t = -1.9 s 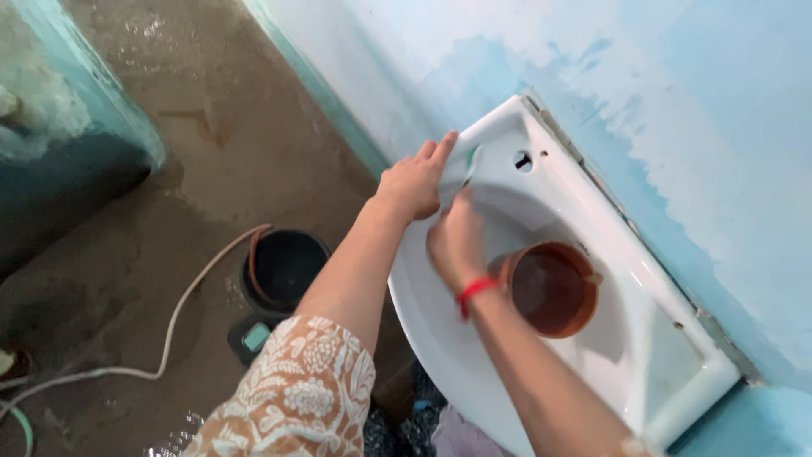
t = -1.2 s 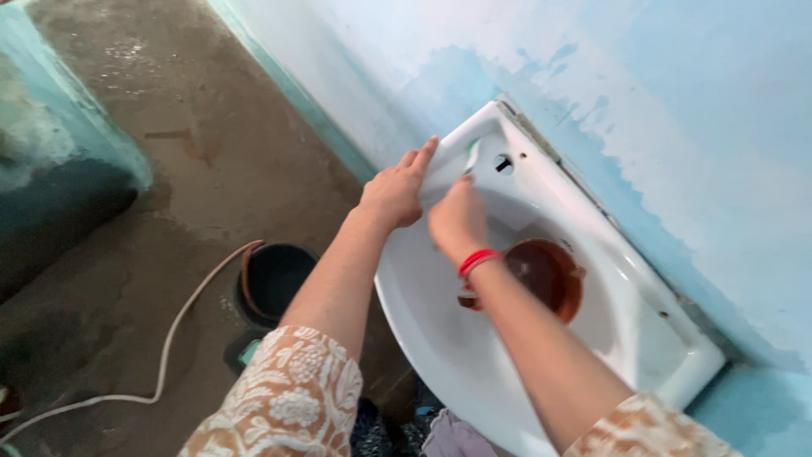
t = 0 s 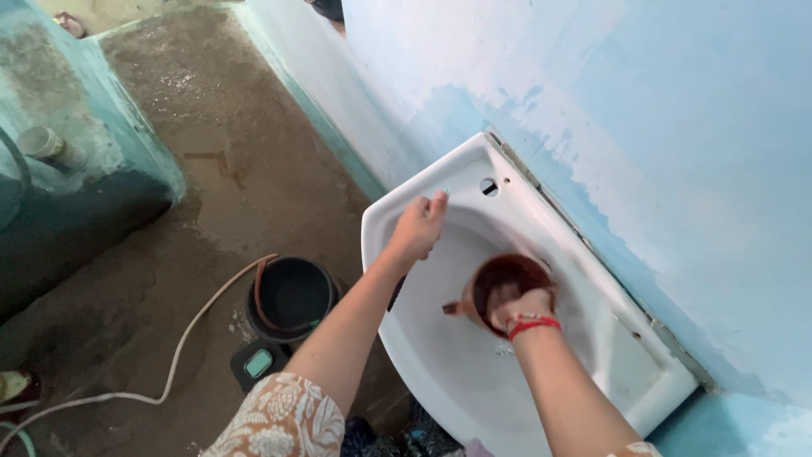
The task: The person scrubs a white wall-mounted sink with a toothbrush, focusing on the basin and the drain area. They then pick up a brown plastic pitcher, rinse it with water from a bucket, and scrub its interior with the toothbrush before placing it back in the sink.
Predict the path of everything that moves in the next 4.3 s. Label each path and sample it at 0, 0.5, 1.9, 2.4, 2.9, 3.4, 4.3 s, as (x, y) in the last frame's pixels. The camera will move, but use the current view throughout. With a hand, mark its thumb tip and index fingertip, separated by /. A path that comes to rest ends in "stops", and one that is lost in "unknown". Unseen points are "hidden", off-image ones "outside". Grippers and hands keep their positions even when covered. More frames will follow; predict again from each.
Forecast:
toothbrush with green bristles and black-and-white handle: (416, 249) (412, 248) (439, 222) (459, 214) (433, 224) (431, 222) (463, 207)
left hand: (442, 197)/(439, 219) (433, 206)/(433, 217) (405, 199)/(383, 213) stops
right hand: (528, 286)/(512, 272) (520, 276)/(516, 273) (437, 200)/(447, 201) (445, 217)/(455, 206) (427, 231)/(438, 211) (426, 225)/(430, 222) (446, 212)/(471, 184)

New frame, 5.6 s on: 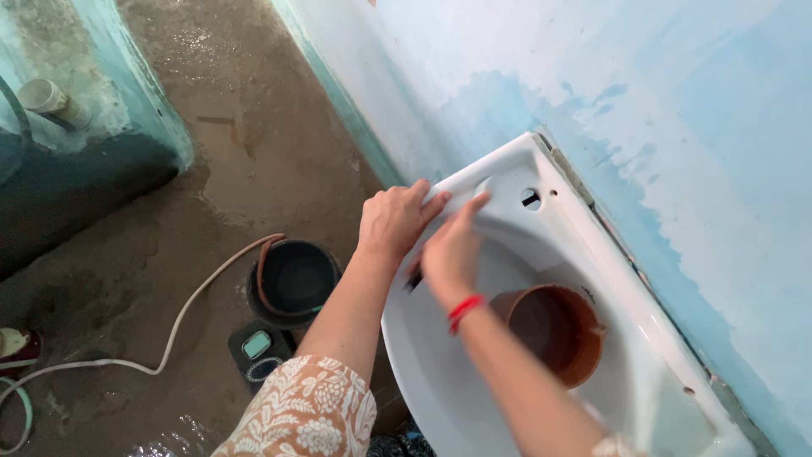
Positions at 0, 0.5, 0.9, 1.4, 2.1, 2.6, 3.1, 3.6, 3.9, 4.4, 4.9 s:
toothbrush with green bristles and black-and-white handle: (450, 234) (479, 216) (466, 229) (562, 214) (561, 214) (563, 214) (579, 224) (554, 229) (556, 227) (564, 213) (552, 219)
right hand: (452, 213)/(492, 188) (470, 213)/(506, 192) (466, 213)/(505, 185) (567, 241)/(551, 180) (566, 237)/(546, 178) (569, 240)/(548, 181) (591, 249)/(559, 190) (544, 233)/(533, 201) (547, 229)/(539, 189) (573, 220)/(537, 192) (547, 222)/(537, 201)

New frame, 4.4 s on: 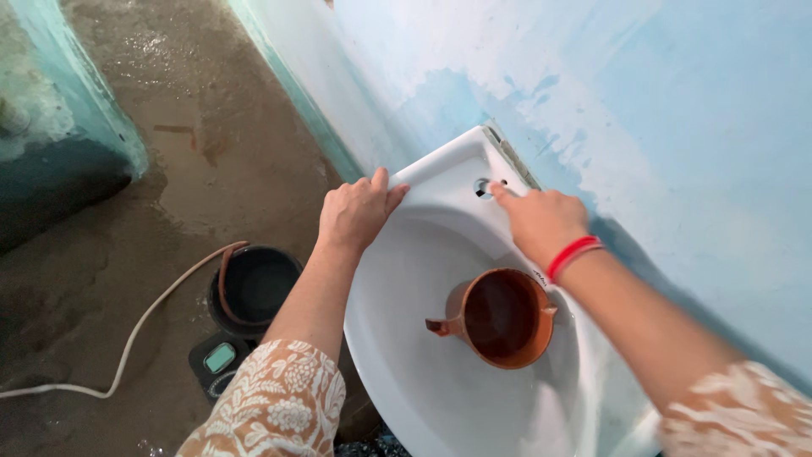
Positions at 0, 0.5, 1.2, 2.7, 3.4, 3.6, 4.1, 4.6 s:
toothbrush with green bristles and black-and-white handle: (523, 209) (510, 215) (461, 218) (366, 275) (383, 292) (361, 273) (351, 268) (346, 266)
left hand: (405, 186)/(377, 193) (407, 185)/(377, 192) (406, 187)/(379, 193) (366, 220)/(367, 205) (339, 192)/(368, 196) (351, 194)/(361, 194) (357, 201)/(367, 203) (352, 197)/(362, 201)
right hand: (531, 215)/(497, 189) (505, 218)/(497, 199) (451, 222)/(475, 186) (358, 292)/(384, 241) (378, 305)/(396, 254) (363, 274)/(380, 230) (352, 293)/(372, 239) (346, 291)/(369, 236)

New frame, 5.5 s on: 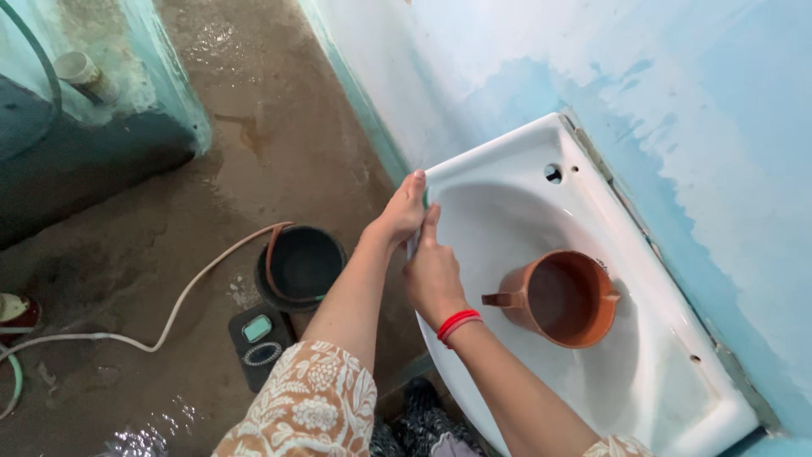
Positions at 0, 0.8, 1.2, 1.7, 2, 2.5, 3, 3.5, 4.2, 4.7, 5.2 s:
toothbrush with green bristles and black-and-white handle: (416, 237) (417, 249) (488, 250) (477, 247) (455, 270) (466, 217) (468, 226) (445, 226) (454, 215) (474, 190) (472, 196)
left hand: (419, 171)/(428, 179) (421, 171)/(425, 172) (428, 203)/(410, 184) (499, 218)/(494, 212) (484, 211)/(487, 220) (439, 142)/(458, 155) (425, 177)/(425, 175) (416, 168)/(428, 171) (430, 159)/(437, 162) (433, 160)/(438, 161) (448, 164)/(433, 166)
right hand: (417, 263)/(441, 207) (423, 268)/(446, 213) (483, 237)/(477, 211) (551, 249)/(535, 247) (572, 273)/(557, 259) (482, 205)/(470, 220) (451, 250)/(470, 214) (432, 265)/(445, 218) (444, 217)/(457, 206) (456, 202)/(459, 209) (467, 192)/(464, 200)

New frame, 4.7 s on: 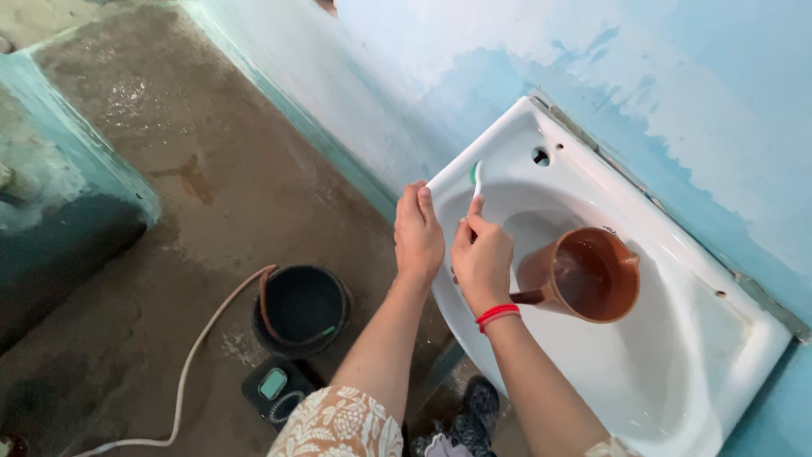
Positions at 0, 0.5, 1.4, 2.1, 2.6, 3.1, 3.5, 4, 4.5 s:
toothbrush with green bristles and black-and-white handle: (473, 211) (475, 218) (514, 209) (540, 208) (505, 216) (552, 207) (544, 207) (543, 202) (490, 205)
left hand: (424, 193)/(426, 189) (440, 192)/(424, 196) stops
right hand: (460, 228)/(463, 232) (469, 217)/(467, 223) (509, 228)/(528, 191) (523, 211)/(543, 193) (498, 229)/(523, 198) (536, 225)/(562, 187) (528, 223)/(551, 195) (528, 215)/(551, 184) (485, 222)/(507, 184)

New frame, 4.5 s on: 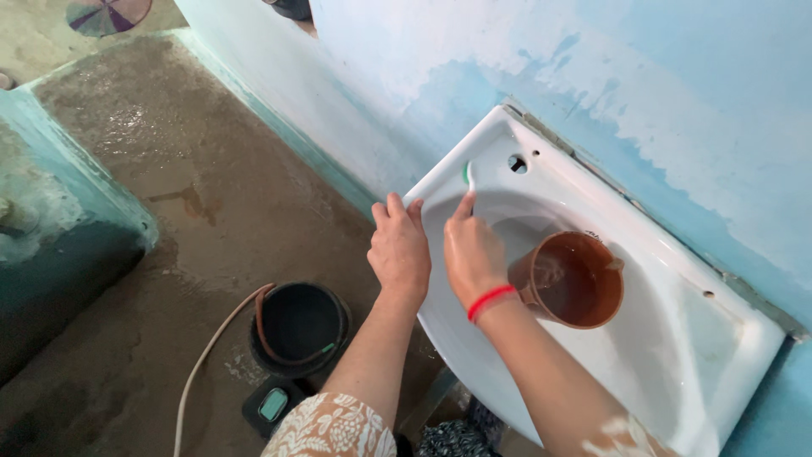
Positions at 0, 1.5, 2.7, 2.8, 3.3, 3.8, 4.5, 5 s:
toothbrush with green bristles and black-and-white handle: (471, 209) (505, 215) (465, 213) (491, 191) (504, 183) (486, 196) (455, 224) (472, 209)
right hand: (467, 227)/(486, 188) (501, 248)/(512, 195) (458, 222)/(451, 226) (482, 196)/(474, 213) (494, 181)/(488, 187) (475, 192)/(467, 210) (448, 244)/(451, 213) (465, 220)/(461, 202)

